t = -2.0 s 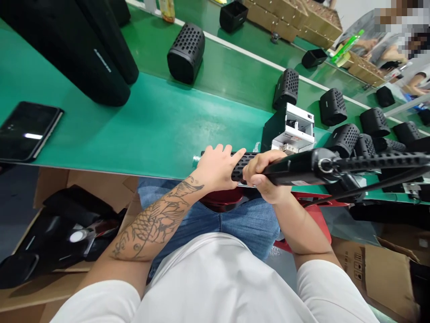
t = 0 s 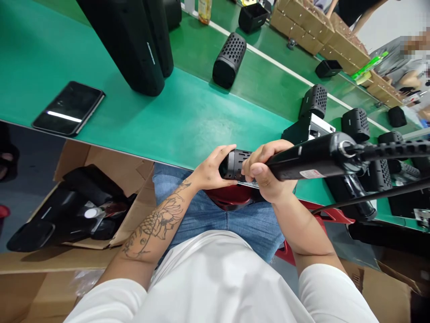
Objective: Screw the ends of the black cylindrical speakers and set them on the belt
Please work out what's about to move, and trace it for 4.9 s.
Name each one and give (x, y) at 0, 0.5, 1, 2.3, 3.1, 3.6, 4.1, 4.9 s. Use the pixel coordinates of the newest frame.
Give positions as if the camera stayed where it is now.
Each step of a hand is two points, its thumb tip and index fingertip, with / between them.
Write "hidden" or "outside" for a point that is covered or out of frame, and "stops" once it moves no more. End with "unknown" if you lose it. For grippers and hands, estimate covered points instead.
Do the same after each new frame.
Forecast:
black electric screwdriver: hidden (292, 164) outside (388, 154) (389, 162) (421, 186) outside (418, 226)
black cylindrical speaker: (245, 165) (242, 165) (253, 149) (296, 83) stops
black cylindrical speaker: (229, 60) (229, 60) (229, 60) (238, 57) (246, 168) (262, 167) stops
left hand: (236, 183)/(236, 146) (235, 183)/(235, 148) (223, 169)/(215, 139) (239, 70)/(215, 59) (225, 179)/(223, 148) (249, 206)/(259, 195) (287, 208)/(294, 205) (263, 203)/(267, 181)

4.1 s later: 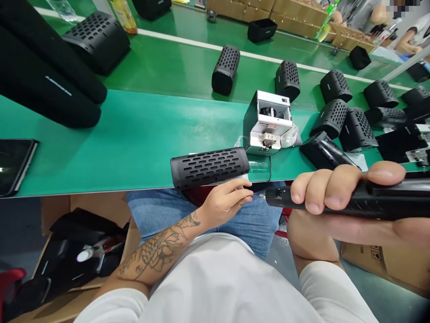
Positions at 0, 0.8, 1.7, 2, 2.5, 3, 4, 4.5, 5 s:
black electric screwdriver: (353, 197) (324, 197) (282, 149) (280, 151) (318, 108) (318, 118) (330, 144) (348, 141) hidden
left hand: (248, 200)/(255, 195) (218, 204)/(216, 180) (195, 189)/(184, 157) (195, 190)/(183, 157) (197, 190)/(181, 159) (198, 189)/(182, 157) (182, 192)/(166, 153) (204, 205)/(200, 201) (248, 194)/(252, 192)
right hand: outside/(370, 179) (381, 229)/(312, 189) (261, 166)/(257, 158) (262, 171)/(254, 161) (313, 94)/(303, 108) (306, 109)/(302, 114) (321, 140)/(309, 132) (345, 129)/(322, 127) unknown

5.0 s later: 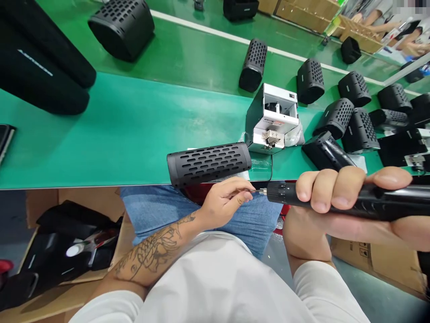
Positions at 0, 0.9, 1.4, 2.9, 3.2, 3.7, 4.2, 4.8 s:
black electric screwdriver: hidden hidden (286, 202) (327, 122) (302, 123) (350, 129) (324, 125) (312, 117)
black cylindrical speaker: (209, 163) (209, 163) (209, 163) (215, 166) (213, 167) (208, 166) (200, 177) (200, 177)
left hand: (251, 196)/(255, 193) (234, 199)/(243, 204) (200, 203)/(178, 184) (195, 188)/(183, 155) (195, 187)/(180, 154) (189, 193)/(178, 153) (138, 145)/(127, 146) (237, 137)/(230, 136)

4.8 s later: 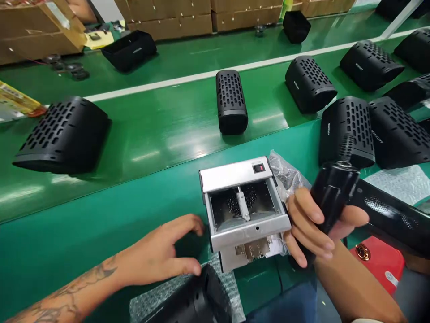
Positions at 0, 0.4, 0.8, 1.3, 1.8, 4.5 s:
black electric screwdriver: (326, 206) (325, 207) (325, 208) (324, 209) (322, 206) (300, 214)
silver screw feeder box: (245, 211) (250, 215) (256, 216) (243, 200) (252, 218) (242, 208)
left hand: (202, 272)/(202, 237) (215, 272)/(225, 241) (210, 266)/(211, 233) (217, 260)/(204, 213) (268, 308)/(225, 197) (203, 251)/(222, 197)

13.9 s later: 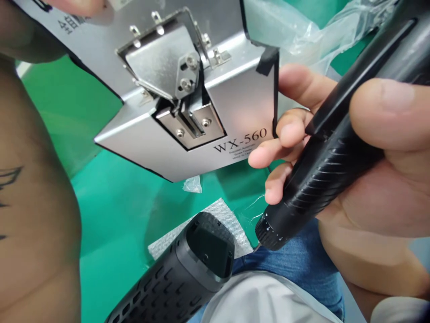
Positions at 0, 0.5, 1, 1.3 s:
black electric screwdriver: hidden (326, 150) (352, 165) (370, 239)
silver screw feeder box: hidden (181, 88) (210, 104) (218, 108)

